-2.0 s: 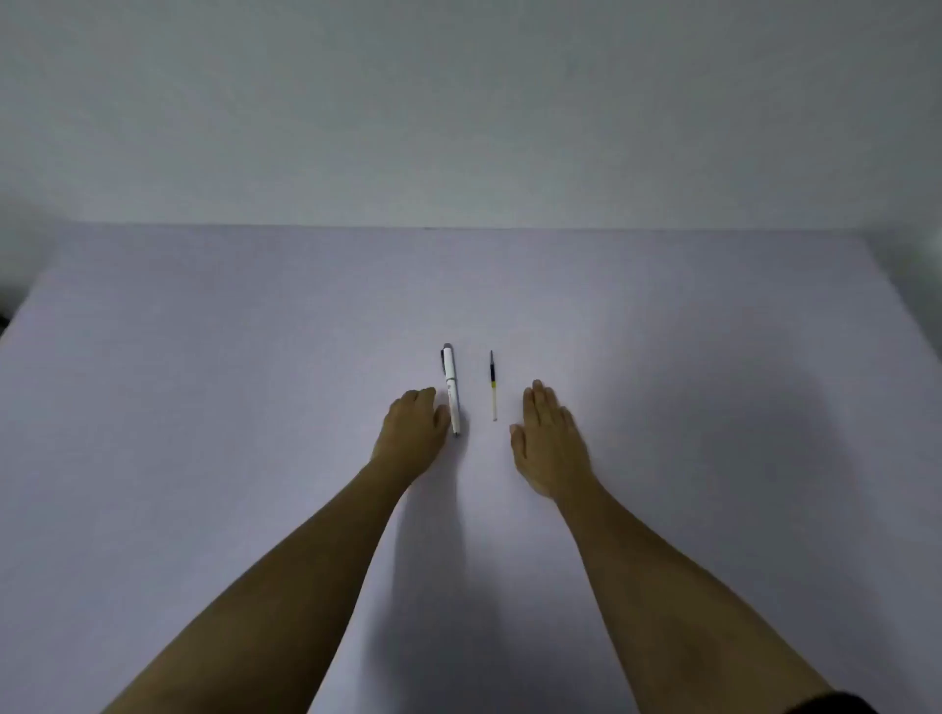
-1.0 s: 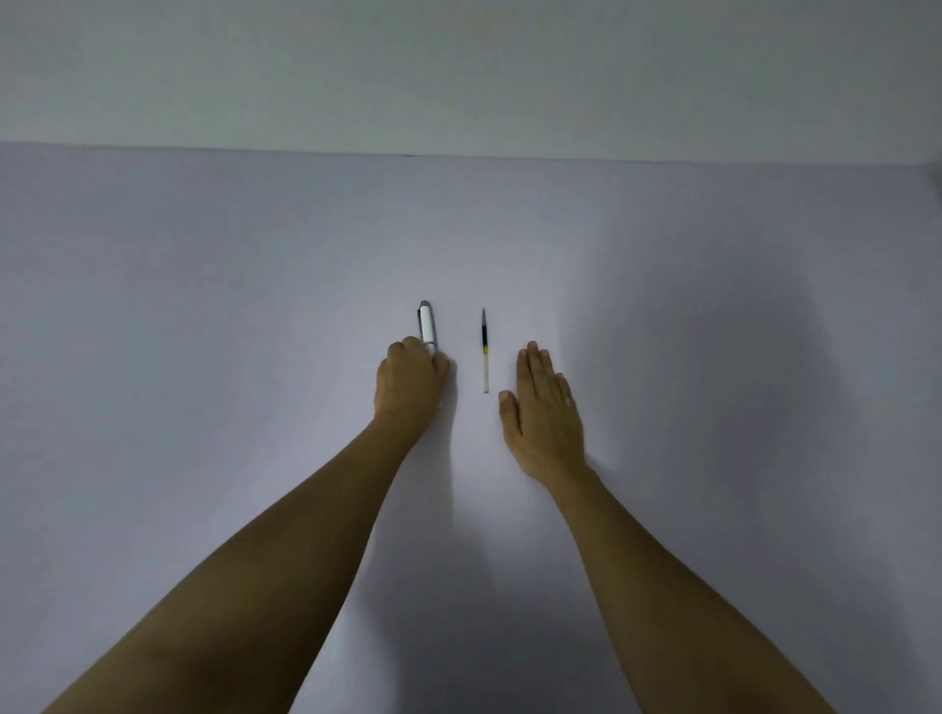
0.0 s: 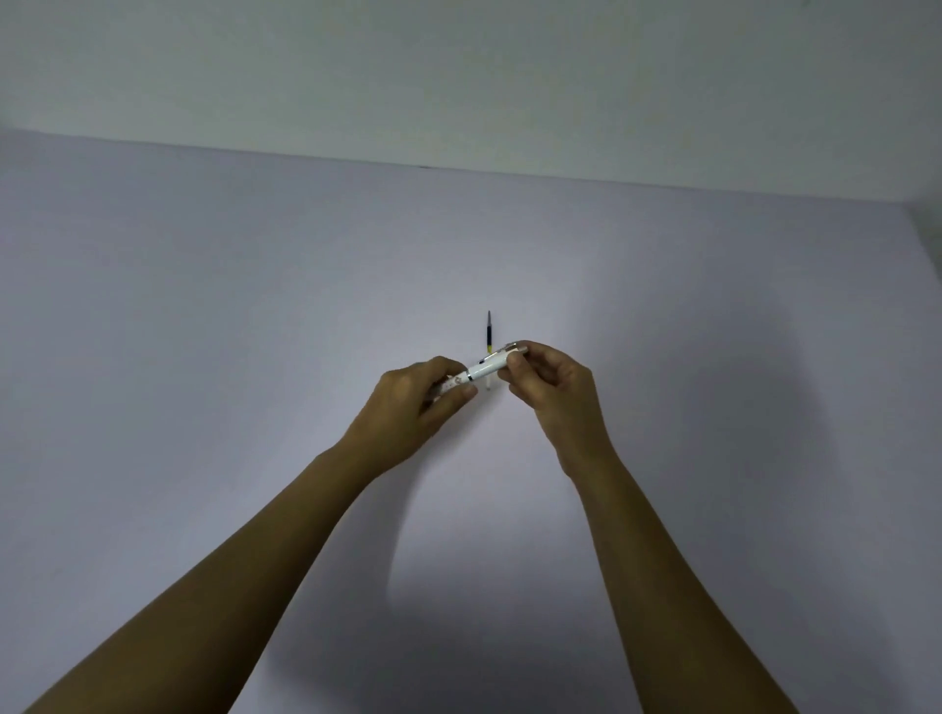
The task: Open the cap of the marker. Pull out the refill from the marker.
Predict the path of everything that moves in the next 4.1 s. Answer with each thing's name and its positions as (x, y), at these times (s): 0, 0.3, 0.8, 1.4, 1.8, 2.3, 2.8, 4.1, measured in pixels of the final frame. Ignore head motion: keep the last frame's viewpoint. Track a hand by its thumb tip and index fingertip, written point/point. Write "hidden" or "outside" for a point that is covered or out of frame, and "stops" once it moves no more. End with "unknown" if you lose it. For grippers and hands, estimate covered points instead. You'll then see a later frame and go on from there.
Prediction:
white marker barrel: (443, 387) (445, 382) (412, 391) (424, 391) (450, 389) (455, 394) (458, 386) (457, 381)
white marker cap with clip: (493, 362) (492, 365) (522, 403) stops
metal marker tip section: hidden hidden (444, 351) (462, 354) (488, 385) (501, 390) (503, 384) (519, 373)
left hand: (466, 382)/(465, 378) (470, 372)/(471, 361) (414, 392)/(418, 385) (427, 393)/(435, 376) (446, 398)/(453, 371) (450, 401)/(449, 389) (449, 392)/(446, 380) (452, 389)/(451, 380)
right hand: (511, 353)/(503, 347) (514, 362)/(504, 354) (533, 384)/(537, 380) (538, 356)/(542, 350) (496, 373)/(486, 389) (496, 372)/(496, 395) (502, 364)/(502, 389) (499, 379)/(500, 364)

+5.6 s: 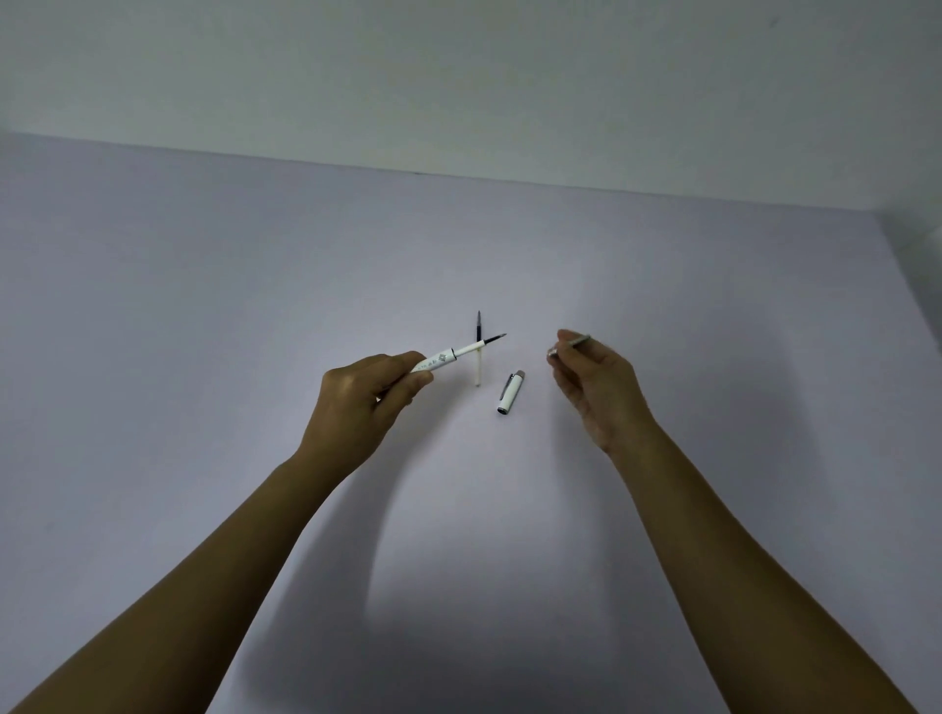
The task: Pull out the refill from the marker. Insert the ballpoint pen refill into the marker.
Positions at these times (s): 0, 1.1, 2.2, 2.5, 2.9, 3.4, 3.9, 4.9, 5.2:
white marker barrel: (427, 364) (429, 368) (395, 359) (369, 349) (384, 343) (412, 343) (439, 335) (450, 340) (448, 335)
metal marker tip section: (568, 345) (525, 394) hidden hidden hidden (523, 392) stops
white marker refill: (471, 346) (478, 347) (453, 348) (437, 348) stops
black and yellow ballpoint refill: (478, 350) (478, 350) (478, 350) (478, 350) (478, 350) (477, 337) (526, 271) (516, 299) (483, 311)
left hand: (421, 370)/(425, 369) (425, 374)/(431, 368) (389, 365)/(394, 362) (363, 354)/(368, 354) (382, 346)/(386, 348) (407, 348)/(409, 354) (437, 339)/(434, 349) (439, 351)/(442, 340) (433, 348)/(435, 346)
right hand: (558, 345)/(555, 334) (533, 379)/(545, 382) (460, 320)/(467, 322) (443, 324)/(454, 326) (463, 303)/(478, 304) (486, 331)/(490, 337) (536, 272)/(534, 268) (537, 273)/(527, 278) (514, 286)/(508, 294)

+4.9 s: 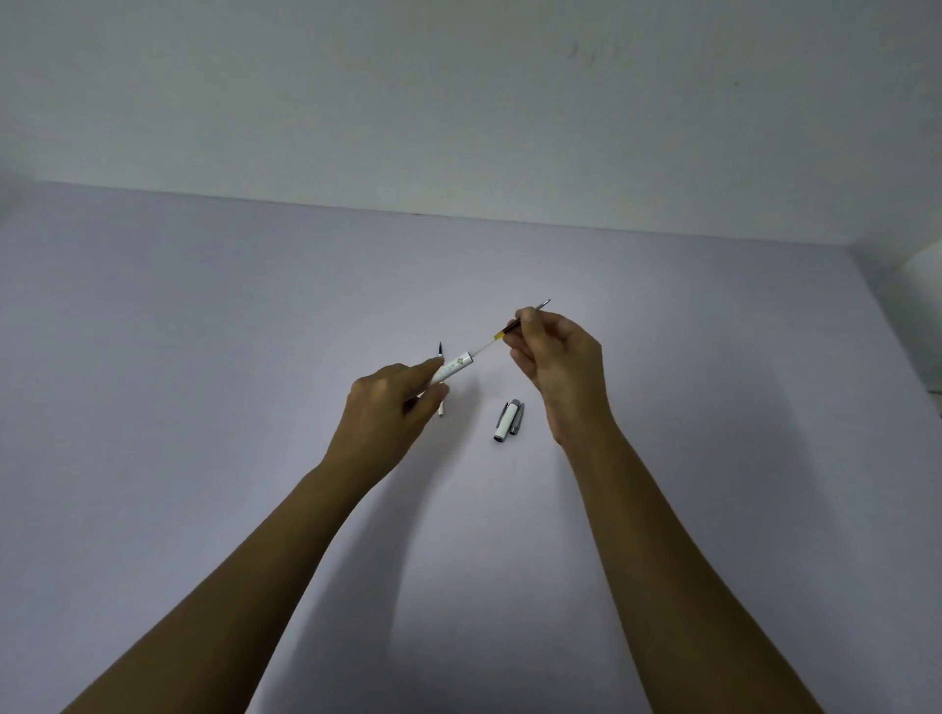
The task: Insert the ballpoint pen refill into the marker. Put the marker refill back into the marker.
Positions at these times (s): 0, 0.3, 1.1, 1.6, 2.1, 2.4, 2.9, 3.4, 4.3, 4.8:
white marker barrel: (445, 371) (442, 366) (424, 373) (430, 372) (439, 381) (438, 383) (438, 385) (436, 391) (435, 407) (419, 412)
metal marker tip section: (517, 420) (517, 420) (515, 422) (538, 421) (530, 333) (522, 331) (505, 346) (494, 372) (489, 402) (484, 408)
black and yellow ballpoint refill: (499, 336) (472, 346) (446, 352) (453, 349) (463, 361) (463, 365) (464, 366) (464, 383) hidden hidden
left hand: (434, 381)/(437, 371) (428, 378)/(430, 377) (411, 387)/(413, 395) (417, 386)/(418, 394) (425, 392)/(422, 401) (425, 395)/(422, 401) (423, 394)/(426, 395) (420, 397)/(428, 395) (417, 414)/(418, 412) (395, 421)/(403, 416)
right hand: (525, 309)/(515, 313) (503, 321)/(498, 327) (519, 413)/(532, 413) (540, 399)/(537, 407) (544, 328)/(545, 321) (533, 328)/(533, 320) (515, 341)/(516, 325) (501, 378)/(502, 366) (502, 382)/(500, 398) (477, 392)/(481, 374)

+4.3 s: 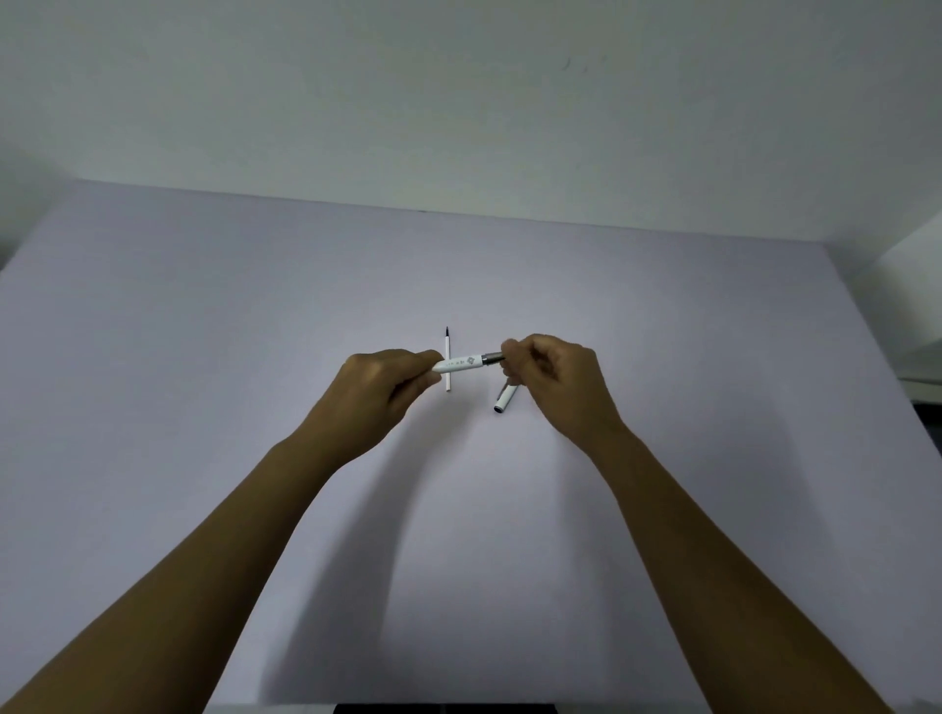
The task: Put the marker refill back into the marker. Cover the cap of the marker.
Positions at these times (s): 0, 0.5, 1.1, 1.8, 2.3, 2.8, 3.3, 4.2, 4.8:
white marker barrel: (449, 365) (436, 368) (435, 364) (440, 360) (445, 358) (446, 357) (455, 356) (400, 365) (411, 364)
white marker cap with clip: (506, 395) (506, 395) (506, 395) (506, 395) (506, 395) (506, 395) (506, 395) (504, 394) (504, 352)
metal marker tip section: (496, 356) (493, 355) (493, 355) (497, 350) (492, 349) (505, 348) (498, 349) (448, 349) (457, 349)
left hand: (434, 370)/(434, 371) (415, 375)/(422, 373) (417, 370)/(424, 368) (421, 367)/(426, 366) (426, 365)/(431, 363) (429, 365)/(434, 359) (436, 365)/(440, 360) (388, 376)/(390, 371) (394, 376)/(399, 369)
right hand: (507, 344)/(504, 358) (485, 349)/(489, 334) (488, 349)/(489, 353) (494, 349)/(492, 351) (495, 346)/(498, 347) (494, 353)/(501, 352) (500, 341)/(501, 346) (518, 382)/(527, 382) (511, 347)/(520, 335)

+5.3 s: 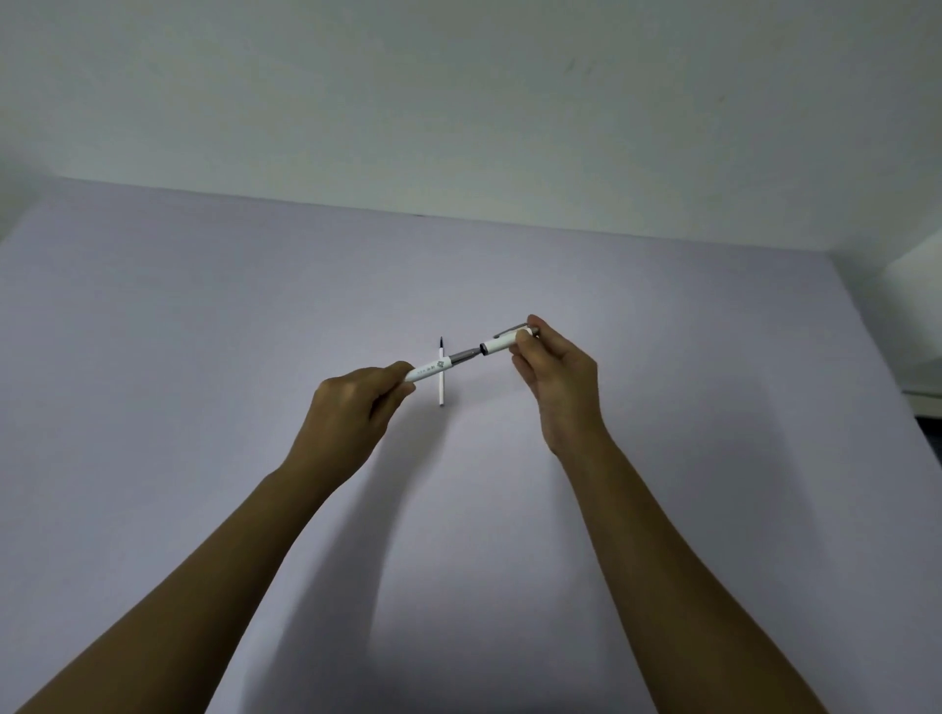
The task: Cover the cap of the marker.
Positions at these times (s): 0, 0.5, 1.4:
white marker barrel: (421, 372) (441, 371) (408, 383)
white marker cap with clip: (506, 339) (490, 346) (413, 345)
left hand: (406, 385)/(406, 383) (428, 384)/(426, 388) (404, 390)/(398, 408)
right hand: (519, 336)/(522, 321) (497, 340)/(498, 323) (470, 420)/(488, 386)

